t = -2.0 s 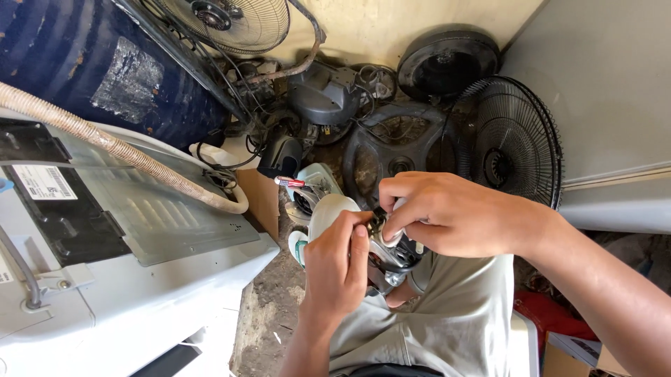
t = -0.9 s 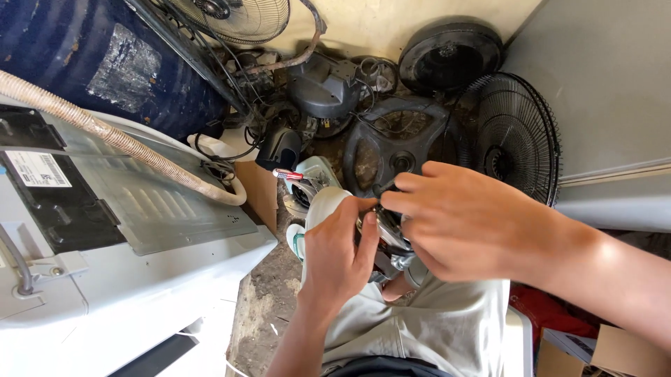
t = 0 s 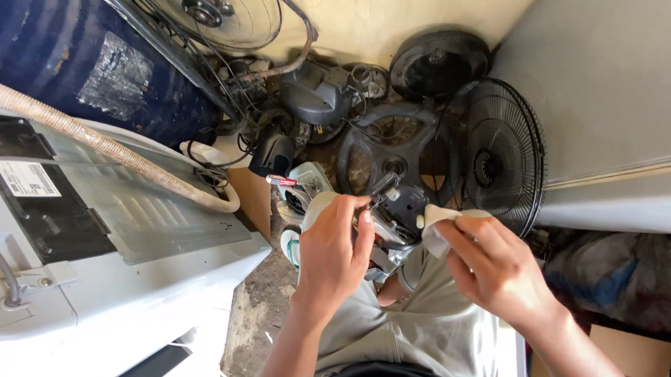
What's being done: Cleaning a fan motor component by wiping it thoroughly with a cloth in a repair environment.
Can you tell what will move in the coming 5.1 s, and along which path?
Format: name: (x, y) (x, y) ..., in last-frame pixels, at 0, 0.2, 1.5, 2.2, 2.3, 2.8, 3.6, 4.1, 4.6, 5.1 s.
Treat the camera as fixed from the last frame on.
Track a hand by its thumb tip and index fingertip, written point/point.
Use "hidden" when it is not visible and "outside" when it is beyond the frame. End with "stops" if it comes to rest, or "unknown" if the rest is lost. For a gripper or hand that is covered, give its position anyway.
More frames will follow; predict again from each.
metal fan motor on black pedestal stand: (392, 220) (395, 218) (406, 238) (440, 234) (435, 247) (416, 240) (363, 169) (348, 178) (323, 177) (286, 164)
white wiping cloth: (437, 227) (428, 228) (421, 237) (505, 198) (434, 217) (446, 211) (397, 200) (384, 201) (410, 160) (376, 138)
left hand: (367, 213)/(366, 202) (366, 211)/(367, 197) (387, 229)/(384, 219) (447, 280)/(417, 210) (447, 275)/(421, 208) (433, 262)/(404, 200) (366, 210)/(339, 166) (351, 219)/(324, 176) (325, 220)/(297, 172) (281, 203)/(255, 157)
right hand: (453, 247)/(441, 222) (439, 248)/(427, 230) (430, 271)/(420, 242) (509, 225)/(499, 210) (467, 208)/(426, 220) (441, 190)/(419, 208) (405, 192)/(393, 188) (378, 191)/(368, 174) (414, 165)/(410, 152) (392, 134)/(382, 131)

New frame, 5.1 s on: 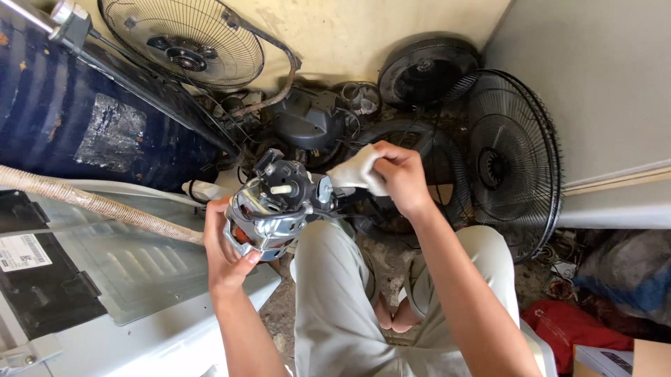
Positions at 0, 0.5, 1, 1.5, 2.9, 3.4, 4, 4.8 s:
metal fan motor on black pedestal stand: (267, 212) (279, 210) (278, 210) (276, 215) (492, 92) (458, 125) (457, 146) (445, 114)
white wiping cloth: (359, 172) (339, 175) (330, 181) (343, 191) (420, 183) (426, 159) (436, 182) (438, 178)
left hand: (265, 254)/(237, 208) (273, 260)/(248, 212) (275, 262)/(251, 212) (274, 266)/(249, 214) (443, 141)/(401, 106) (446, 135)/(403, 104) (446, 140)/(402, 107) (412, 154)/(424, 132)
right hand: (375, 165)/(364, 165) (357, 171)/(350, 183) (333, 186)/(323, 183) (338, 202)/(339, 204) (436, 153)/(432, 137) (436, 143)/(434, 151) (441, 157)/(433, 143) (458, 152)/(444, 125)

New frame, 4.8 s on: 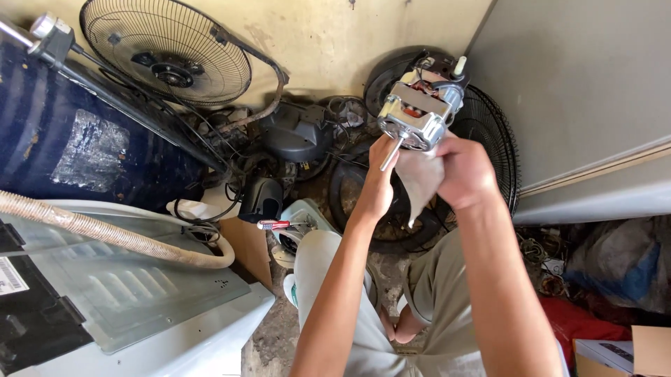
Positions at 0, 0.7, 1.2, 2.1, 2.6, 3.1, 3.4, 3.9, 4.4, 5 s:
metal fan motor on black pedestal stand: (421, 106) (417, 113) (417, 113) (417, 113) (417, 113) (417, 113) (417, 113) (417, 113) (417, 113) (429, 92)
white wiping cloth: (420, 178) (389, 192) (389, 192) (525, 143) (457, 90) (442, 99) (431, 105) (450, 172) (430, 175) (418, 197)
left hand: (394, 156)/(404, 135) (386, 206)/(388, 196) (354, 193)/(338, 187) (401, 188)/(377, 157) (387, 196)/(380, 178) (332, 200)/(332, 189) (282, 223)/(282, 214) (264, 239)/(266, 228) (283, 228)/(286, 220) (307, 203)/(312, 199)
right hand: (437, 152)/(422, 127) (401, 178)/(399, 182) (437, 200)/(424, 194) (494, 163)/(501, 161) (398, 136)/(409, 131) unknown

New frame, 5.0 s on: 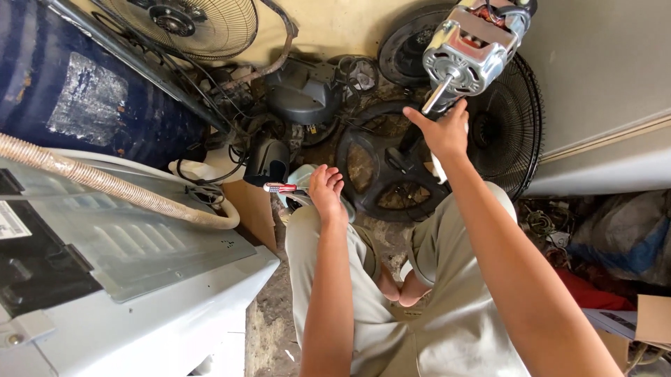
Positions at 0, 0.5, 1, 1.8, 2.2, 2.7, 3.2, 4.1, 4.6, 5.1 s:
metal fan motor on black pedestal stand: (475, 44) (475, 43) (482, 32) (459, 46) stops
white wiping cloth: (438, 168) (431, 150) (441, 142) (393, 185) (410, 185) (382, 173) (387, 171) (386, 164) (411, 170) (470, 202)
round black slotted motor cover: (307, 210) (307, 210) (307, 210) (307, 210) (307, 210) (307, 210) (307, 210) (267, 181) (305, 176) (445, 219)
left hand: (321, 169)/(325, 165) (332, 157)/(340, 155) (327, 165)/(334, 163) (292, 176)/(293, 177) (273, 195)/(275, 197) (284, 203)/(277, 200) (289, 197)/(285, 200) (261, 189)/(261, 193) (289, 187)/(278, 181) (405, 196)/(428, 188)
right hand: (406, 108)/(456, 99) (418, 110)/(442, 90) (416, 99)/(443, 78) (396, 181)/(399, 185) (409, 178)/(411, 183) (382, 166)/(385, 171) (386, 168)/(390, 173) (386, 167)/(392, 162) (419, 191)/(423, 165) (472, 202)/(481, 198)

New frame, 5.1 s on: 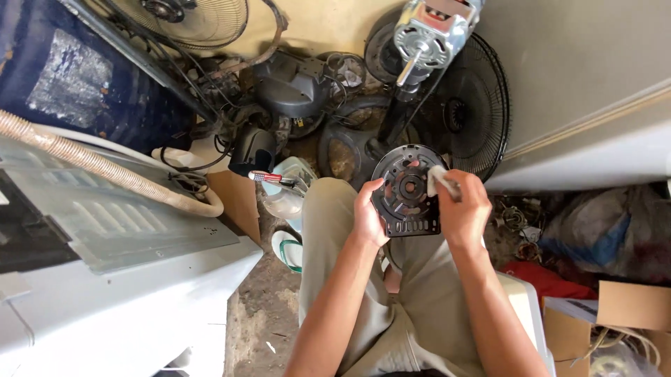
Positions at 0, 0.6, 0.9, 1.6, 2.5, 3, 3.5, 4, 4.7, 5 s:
white wiping cloth: (439, 181) (391, 177) (419, 172) (426, 175) (423, 167) (414, 174) (375, 186) (391, 171) (425, 160) (425, 163)
round black slotted motor cover: (410, 190) (404, 183) (407, 200) (403, 194) (395, 189) (395, 190) (409, 192) (400, 180) (395, 186) (396, 186)
left hand: (377, 177)/(400, 169) (370, 175)/(390, 171) (380, 179)/(400, 161) (373, 173)/(394, 158) (361, 165)/(381, 159) (363, 172)/(385, 160) (362, 172)/(388, 175) (360, 173)/(383, 165) (367, 179)/(376, 159) (366, 178)/(377, 160)
right hand: (442, 182)/(449, 177) (403, 199)/(394, 179) (423, 183)/(424, 161) (424, 180)/(430, 173) (417, 181)/(417, 172) (409, 181)/(405, 171) (377, 197)/(370, 193) (393, 181)/(390, 181) (427, 172)/(421, 168) (425, 178)/(420, 165)

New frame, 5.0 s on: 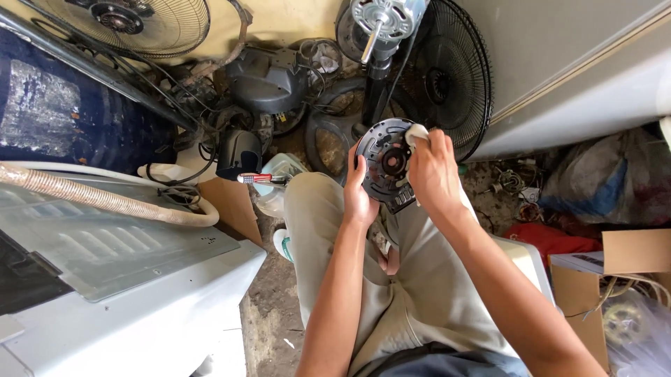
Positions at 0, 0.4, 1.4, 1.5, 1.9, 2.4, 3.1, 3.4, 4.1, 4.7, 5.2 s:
white wiping cloth: (416, 135) (441, 145) (421, 145) (418, 144) (421, 146) (419, 148) (414, 152) (395, 175) (396, 152) (375, 154) (380, 158)
round black slotted motor cover: (391, 163) (391, 163) (391, 164) (391, 164) (387, 165) (386, 166) (377, 162) (366, 158) (388, 168) (404, 167) (396, 162)
left hand: (358, 157)/(368, 138) (353, 155)/(363, 136) (355, 156)/(367, 139) (357, 155)/(369, 139) (353, 156)/(363, 138) (352, 155)/(360, 141) (337, 158)/(345, 145) (329, 159)/(339, 146) (355, 159)/(366, 150) (355, 164)/(363, 154) (349, 163)/(365, 153)
right hand: (418, 151)/(412, 138) (431, 154)/(434, 153) (418, 147)/(417, 136) (415, 144)/(415, 133) (418, 148)/(417, 138) (417, 150)/(416, 142) (411, 161)/(410, 150) (394, 184)/(391, 175) (398, 157)/(388, 151) (383, 158)/(371, 152) (389, 161)/(376, 156)

